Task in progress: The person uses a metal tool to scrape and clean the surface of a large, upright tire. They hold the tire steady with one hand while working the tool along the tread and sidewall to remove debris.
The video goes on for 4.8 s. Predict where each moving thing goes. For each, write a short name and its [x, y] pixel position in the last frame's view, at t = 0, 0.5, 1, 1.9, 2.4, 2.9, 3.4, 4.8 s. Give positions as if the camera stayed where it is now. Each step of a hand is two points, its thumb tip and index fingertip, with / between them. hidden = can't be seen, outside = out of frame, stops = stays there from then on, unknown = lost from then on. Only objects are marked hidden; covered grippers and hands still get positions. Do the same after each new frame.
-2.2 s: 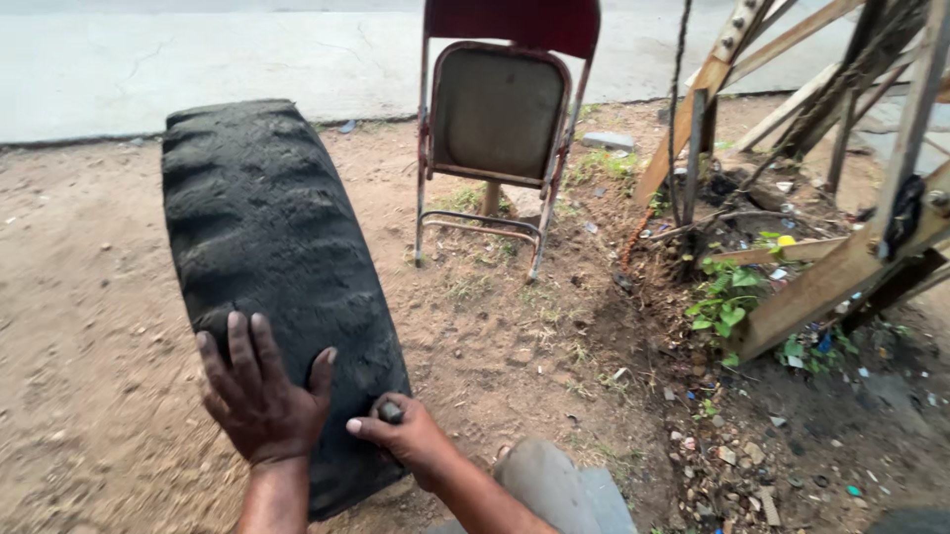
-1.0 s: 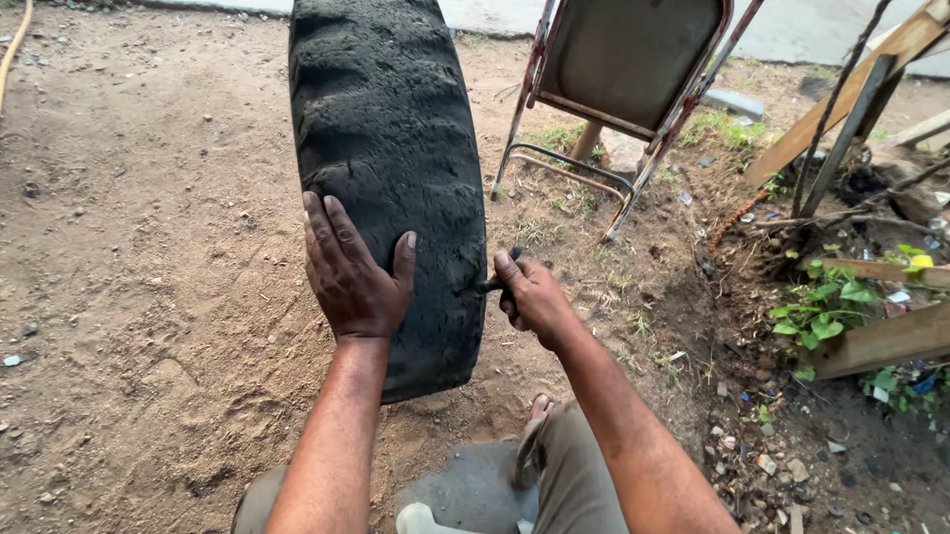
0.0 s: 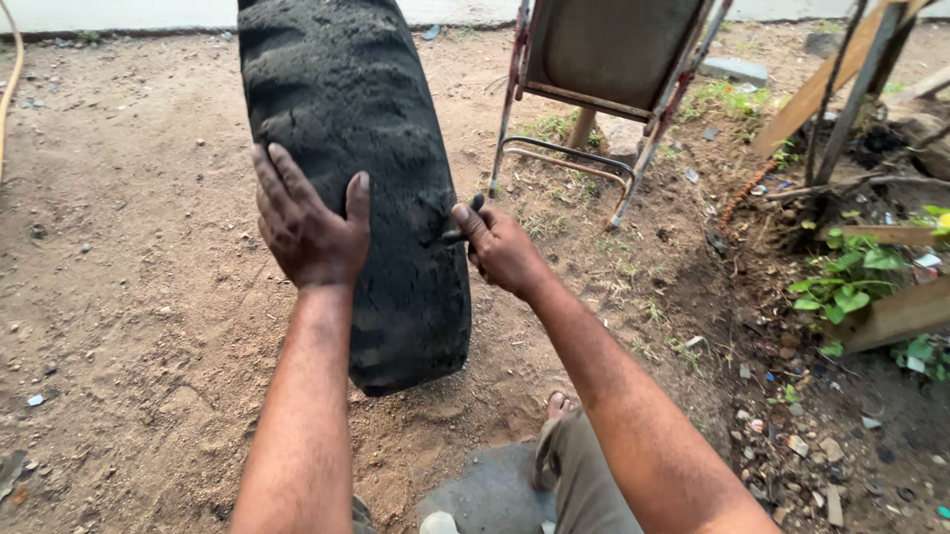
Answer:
large worn black tire: [361, 171] [373, 161] [369, 168] [348, 194] [357, 221] [358, 217] [355, 217] [355, 207]
T-handled metal pick tool: [463, 227] [459, 217] [427, 246] [454, 312] [446, 361] [454, 394] [483, 391] [483, 355]
left hand: [360, 174]/[268, 148] [364, 121]/[273, 95] [366, 130]/[275, 104] [365, 204]/[272, 179] [392, 272]/[291, 248] [389, 270]/[289, 244] [387, 265]/[283, 236] [385, 241]/[270, 205]
right hand: [462, 208]/[465, 242] [468, 215]/[466, 222] [420, 260]/[437, 228] [434, 326]/[442, 299] [407, 372]/[436, 376] [457, 420]/[455, 416] [469, 378]/[478, 377] [462, 355]/[481, 365]

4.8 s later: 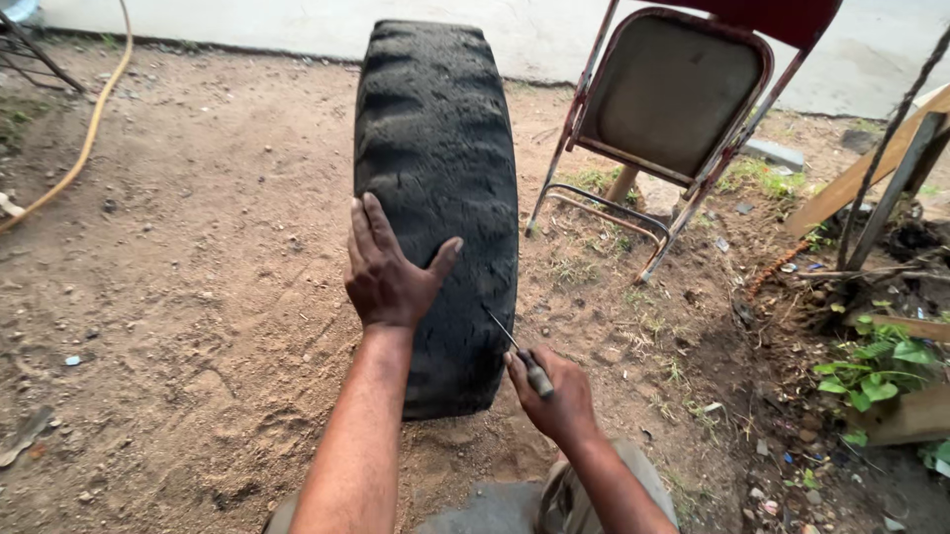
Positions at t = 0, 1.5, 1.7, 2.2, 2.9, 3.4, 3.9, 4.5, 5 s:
T-handled metal pick tool: [527, 362] [474, 305] [436, 280] [434, 256] [517, 368] [527, 367] [496, 363] [493, 375] [502, 379]
left hand: [457, 242]/[364, 195] [418, 234]/[348, 206] [378, 227]/[327, 213] [415, 222]/[347, 217] [405, 215]/[340, 213] [408, 219]/[343, 217] [405, 225]/[340, 220] [410, 227]/[344, 226] [403, 234]/[342, 232]
right hand: [508, 359]/[523, 372] [490, 321]/[510, 314] [463, 294]/[467, 279] [463, 293]/[470, 257] [502, 369]/[506, 361] [518, 373]/[521, 353] [479, 375]/[500, 352] [483, 389]/[497, 353] [478, 403]/[503, 351]

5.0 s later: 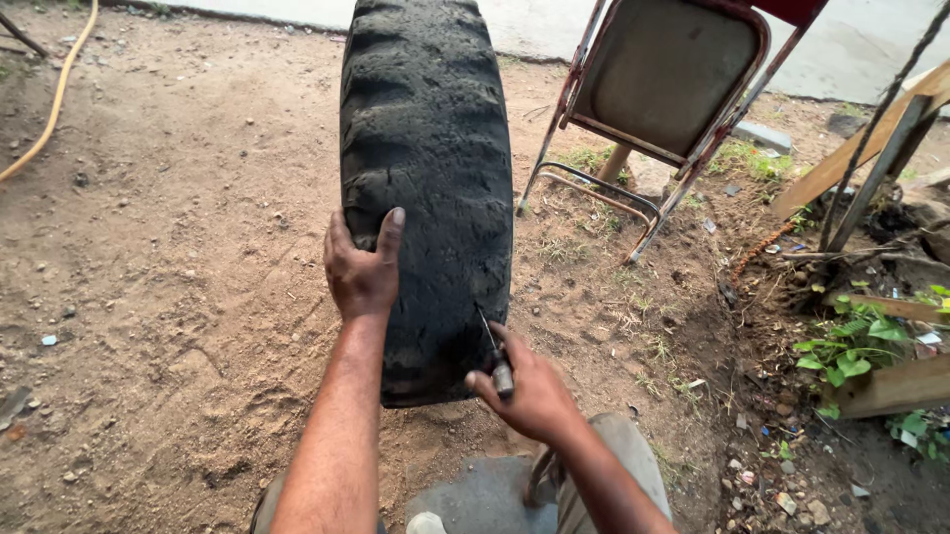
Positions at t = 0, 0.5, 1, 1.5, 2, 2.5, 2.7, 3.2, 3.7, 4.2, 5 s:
T-handled metal pick tool: [499, 365] [500, 374] [476, 394] [519, 382] [490, 398] [488, 399] [496, 390] [490, 397] [499, 393] [526, 383] [503, 414]
right hand: [475, 389]/[500, 337] [471, 392]/[496, 319] [500, 396]/[493, 323] [510, 363]/[494, 336] [500, 393]/[505, 332] [495, 398]/[501, 336] [487, 396]/[500, 339] [491, 404]/[499, 339] [487, 407]/[500, 352] [505, 380]/[513, 342] [504, 415]/[505, 350]

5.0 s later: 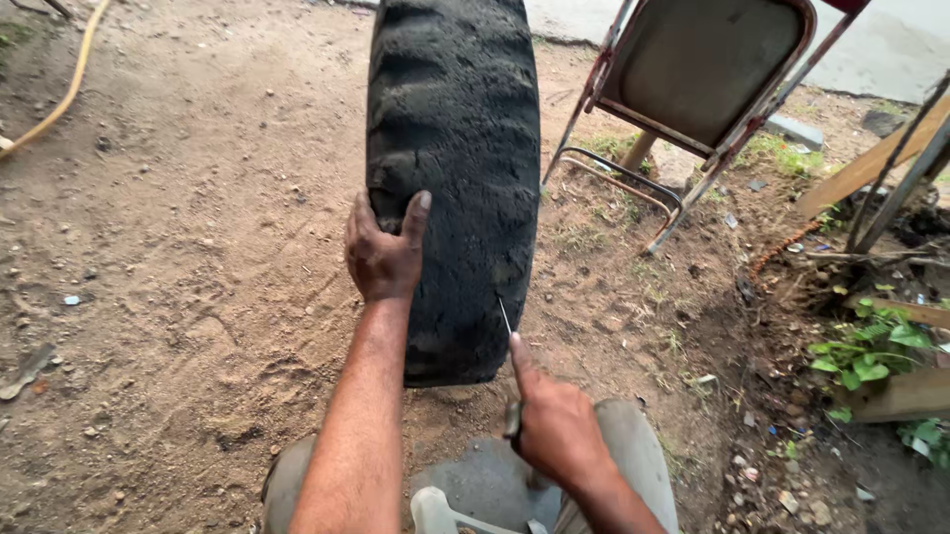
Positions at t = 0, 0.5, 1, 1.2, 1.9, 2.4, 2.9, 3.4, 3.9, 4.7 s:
T-handled metal pick tool: [515, 400] [523, 401] [522, 391] [515, 394] [533, 376] [550, 349] [552, 355] [543, 378] [540, 369] [533, 348]
left hand: [425, 201]/[355, 195] [420, 196]/[349, 190] [422, 199]/[353, 191] [420, 198]/[349, 194] [422, 196]/[355, 189] [416, 191]/[354, 177] [406, 196]/[351, 176] [408, 206]/[352, 186] [407, 207]/[355, 188] [421, 188]/[378, 164]
right hand: [515, 402]/[519, 336] [504, 404]/[523, 336] [501, 396]/[521, 332] [503, 404]/[516, 335] [527, 387]/[524, 329] [545, 353]/[522, 297] [535, 371]/[525, 313] [517, 389]/[522, 340] [515, 378]/[521, 329] [530, 344]/[527, 288]

